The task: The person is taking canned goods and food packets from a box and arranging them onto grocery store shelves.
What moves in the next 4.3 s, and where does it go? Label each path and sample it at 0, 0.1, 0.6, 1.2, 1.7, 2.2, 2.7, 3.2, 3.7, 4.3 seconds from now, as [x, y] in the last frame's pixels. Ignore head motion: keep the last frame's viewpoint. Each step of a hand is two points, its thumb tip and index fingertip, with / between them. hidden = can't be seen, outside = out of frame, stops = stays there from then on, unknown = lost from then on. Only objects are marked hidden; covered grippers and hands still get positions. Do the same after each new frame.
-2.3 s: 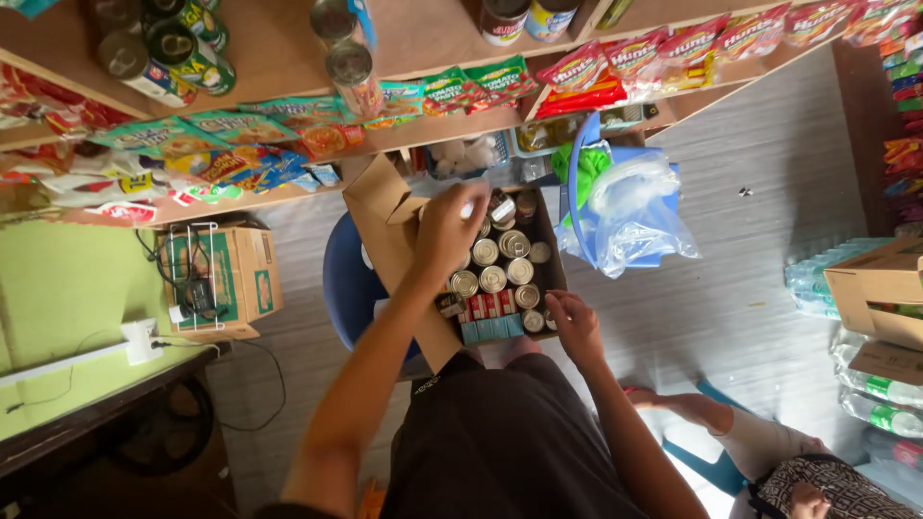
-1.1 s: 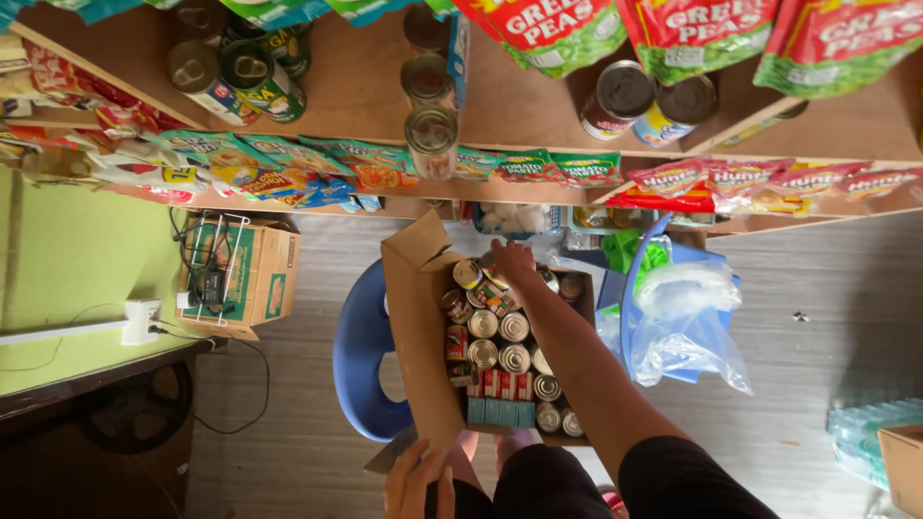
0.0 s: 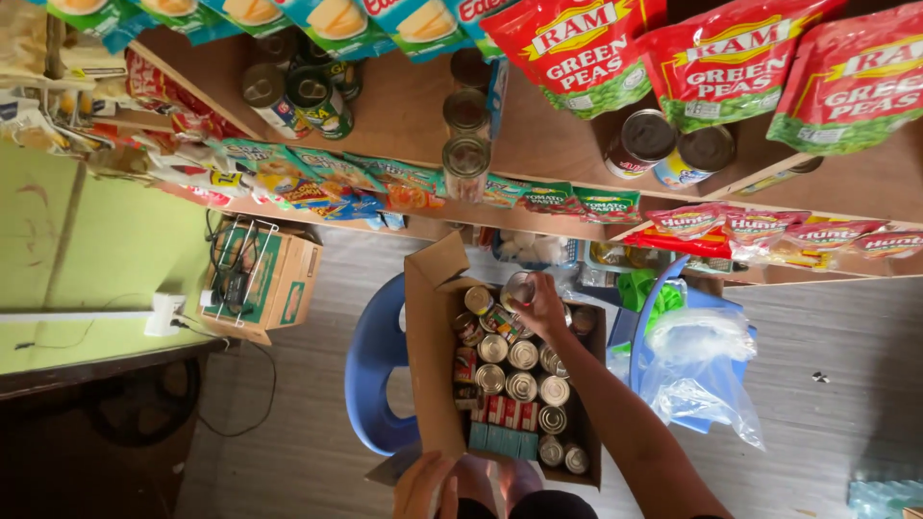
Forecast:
red and white labeled can: [519, 291] [516, 293] [524, 298] [529, 272] [528, 142] [529, 131] [575, 135] stops
shrink-wrapped pack of corned beef cans: [467, 130] [467, 130] [467, 130] [467, 130] [467, 130] [467, 130] [467, 130] [467, 141] [478, 205] [522, 424]
blue Bear Brand milk sachet: [498, 98] [498, 98] [498, 98] [498, 98] [498, 98] [498, 98] [498, 98] [482, 112] hidden hidden
left hand: [449, 477]/[442, 462] [441, 481]/[437, 467] [444, 465]/[437, 443] [433, 476]/[424, 457] [423, 495]/[411, 473] [414, 499]/[397, 478] [369, 351]/[347, 312] [378, 285]/[365, 244] [404, 275]/[406, 242] [447, 350]/[494, 314]
right hand: [507, 304]/[527, 280] [506, 304]/[526, 280] [512, 309]/[535, 285] [510, 293]/[552, 246] [506, 155]/[543, 99] [502, 137]/[577, 73] [472, 245]/[502, 202] [436, 174]/[500, 146] [468, 273]/[508, 247] [573, 511]/[592, 450]

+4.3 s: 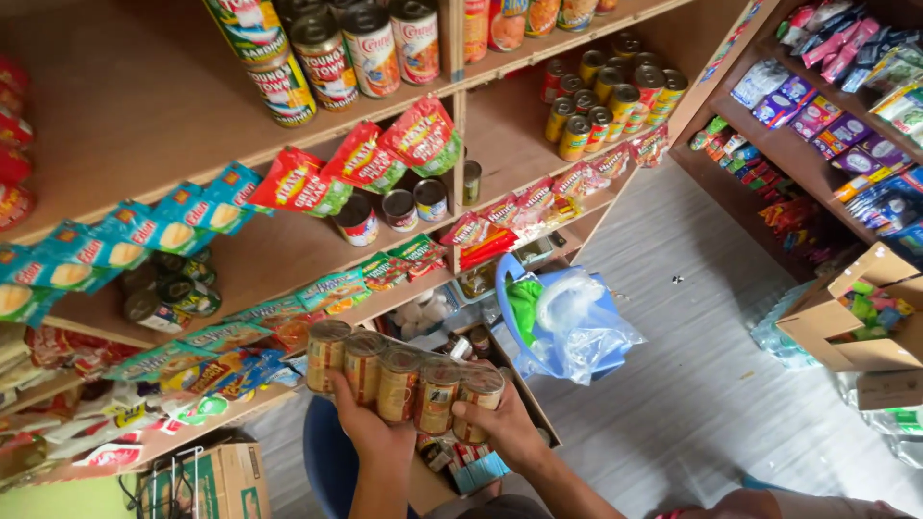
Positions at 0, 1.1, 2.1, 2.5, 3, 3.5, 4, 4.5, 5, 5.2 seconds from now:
shrink-wrapped pack of corned beef cans: [401, 382] outside [708, 432] [707, 353] [634, 273] [617, 248] [645, 255] [694, 182] [724, 173] [724, 175]
blue Bear Brand milk sachet: hidden hidden [737, 424] [745, 346] [673, 258] [640, 234] [672, 243] [719, 176] [762, 156] [764, 158]
left hand: [330, 374]/[355, 342] outside/[428, 487] [625, 398]/[649, 354] [636, 340]/[656, 300] [589, 272]/[606, 248] [565, 263]/[579, 237] [595, 236]/[615, 227] [678, 202]/[654, 194] [718, 194]/[711, 166] [712, 207]/[712, 174]
right hand: [460, 406]/[457, 371] outside/[539, 510] [770, 486]/[737, 423] [756, 398]/[751, 362] [692, 310]/[681, 288] [670, 281]/[653, 246] [682, 256]/[635, 269] [706, 217]/[660, 193] [716, 221]/[673, 196] [719, 226]/[678, 190]

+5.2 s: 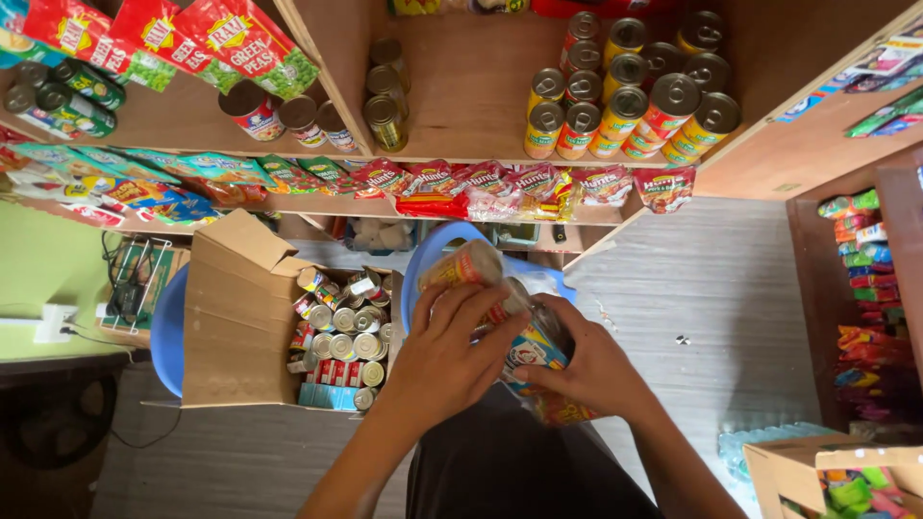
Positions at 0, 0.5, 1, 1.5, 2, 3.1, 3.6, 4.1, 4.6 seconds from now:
shrink-wrapped pack of corned beef cans: [508, 332] [508, 366] [499, 386] [481, 385] [479, 390] [481, 382] [482, 387] stops
blue Bear Brand milk sachet: [531, 356] [515, 385] [499, 410] [482, 404] [481, 411] [488, 397] [487, 401] stops
left hand: [499, 351]/[522, 316] [510, 399]/[514, 350] [495, 386]/[500, 368] [465, 381]/[468, 362] [463, 388]/[459, 373] [461, 403]/[464, 377] [461, 405]/[460, 392] [468, 385]/[465, 371] [474, 391]/[468, 382]
right hand: [518, 372]/[536, 295] [513, 416]/[507, 326] [500, 430]/[509, 354] [483, 426]/[494, 357] [478, 430]/[470, 359] [484, 414]/[473, 370] [487, 415]/[491, 381] [482, 418]/[484, 377] [481, 417]/[501, 392]

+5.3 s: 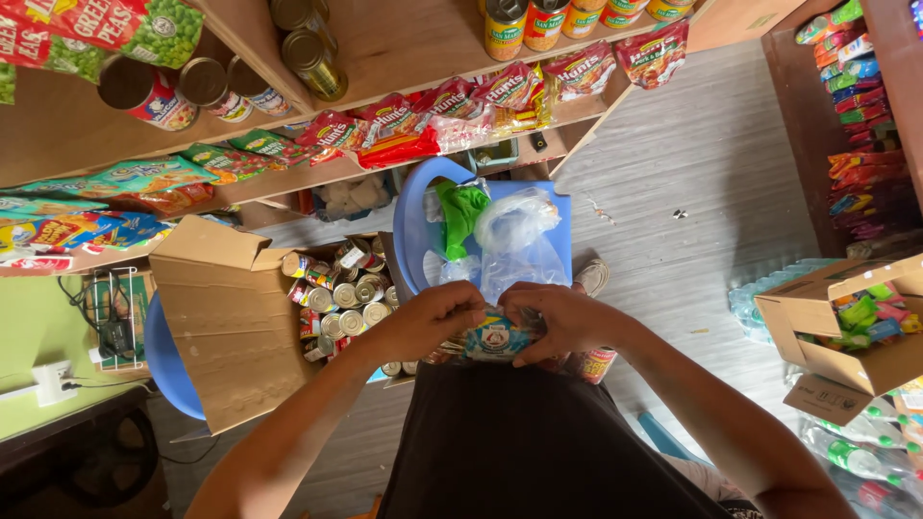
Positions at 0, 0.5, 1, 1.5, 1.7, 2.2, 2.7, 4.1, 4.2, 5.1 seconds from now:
shrink-wrapped pack of corned beef cans: [516, 342] [533, 342] [531, 346] [518, 349] [514, 347] [522, 348] [493, 324] [596, 237] [628, 223] hidden
blue Bear Brand milk sachet: [495, 339] [501, 320] [508, 320] [525, 331] [520, 314] [518, 324] [435, 284] [520, 276] [521, 276] [522, 286]
left hand: [483, 322]/[478, 322] [490, 289]/[482, 283] [508, 298]/[503, 290] [505, 307]/[501, 302] [513, 292]/[508, 285] [511, 312]/[512, 295] [419, 266]/[399, 261] [508, 188]/[548, 221] [509, 181]/[544, 205] [520, 193]/[543, 173]
right hand: [519, 369]/[523, 328] [522, 361]/[496, 279] [517, 370]/[505, 312] [512, 372]/[499, 311] [513, 365]/[511, 316] [508, 370]/[502, 306] [512, 365]/[502, 299] [627, 349]/[661, 279] [646, 345]/[694, 269] unknown

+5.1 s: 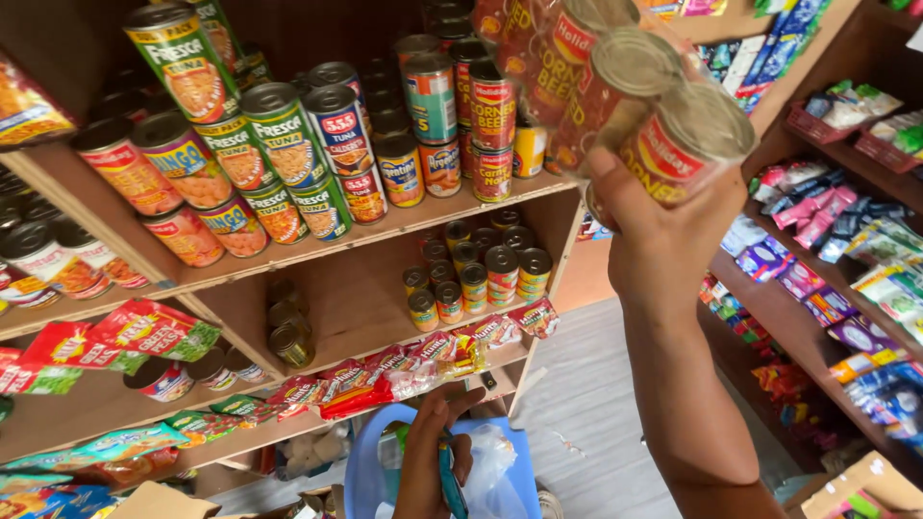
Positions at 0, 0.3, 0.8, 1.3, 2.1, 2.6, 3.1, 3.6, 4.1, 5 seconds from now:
shrink-wrapped pack of corned beef cans: [591, 79] [598, 55] [598, 68] [473, 79] [408, 41] [413, 32] [403, 39] [404, 52] [393, 57] [389, 80]
blue Bear Brand milk sachet: [451, 479] [443, 475] [442, 476] [432, 482] [382, 513] [379, 511] [376, 510] [382, 513] [381, 517] hidden
left hand: [440, 401]/[460, 386] [426, 402]/[444, 388] [427, 413]/[444, 400] [412, 412]/[432, 400] [362, 457]/[382, 447] [355, 456]/[376, 446] [349, 454]/[373, 445] [359, 463]/[379, 451] [359, 465]/[379, 453] [367, 473]/[386, 462]
right hand: [602, 161]/[669, 71] [587, 119]/[670, 37] [559, 132]/[645, 61] [476, 148]/[533, 79] [368, 62]/[419, 3] [386, 35]/[418, 15] [375, 63]/[420, 15] [373, 72]/[429, 25] [365, 71]/[420, 29] [383, 125]/[422, 64]

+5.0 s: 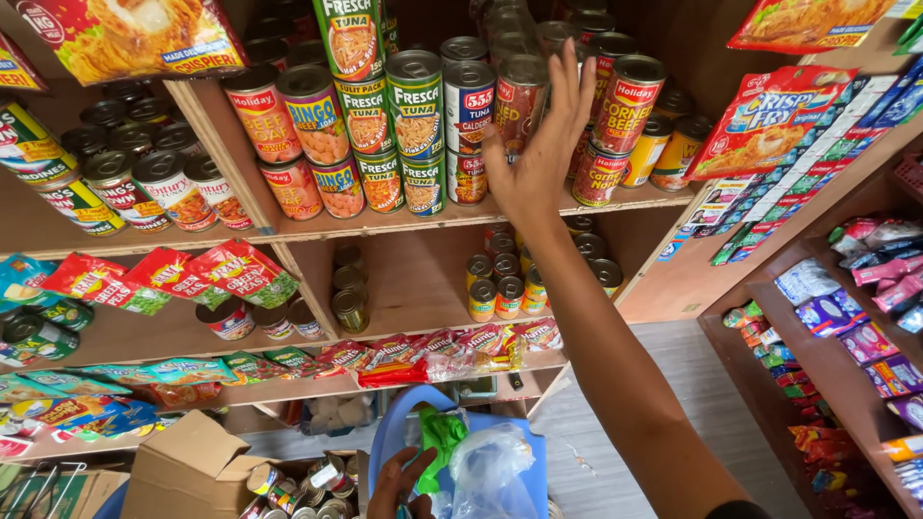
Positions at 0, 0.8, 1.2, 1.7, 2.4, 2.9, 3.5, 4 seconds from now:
shrink-wrapped pack of corned beef cans: [516, 72] [500, 118] [500, 118] [500, 118] [500, 118] hidden hidden hidden
blue Bear Brand milk sachet: hidden [465, 462] [494, 448] [494, 456] [504, 483] outside outside outside
left hand: [392, 464]/[411, 456] [419, 415]/[428, 413] [474, 442]/[471, 431] [469, 444]/[475, 439] [502, 487]/[501, 469] outside outside outside
right hand: [498, 118]/[560, 60] [463, 501]/[452, 442] [505, 457]/[497, 437] [503, 482]/[511, 453] [519, 473]/[512, 479] [443, 500]/[438, 499] outside outside

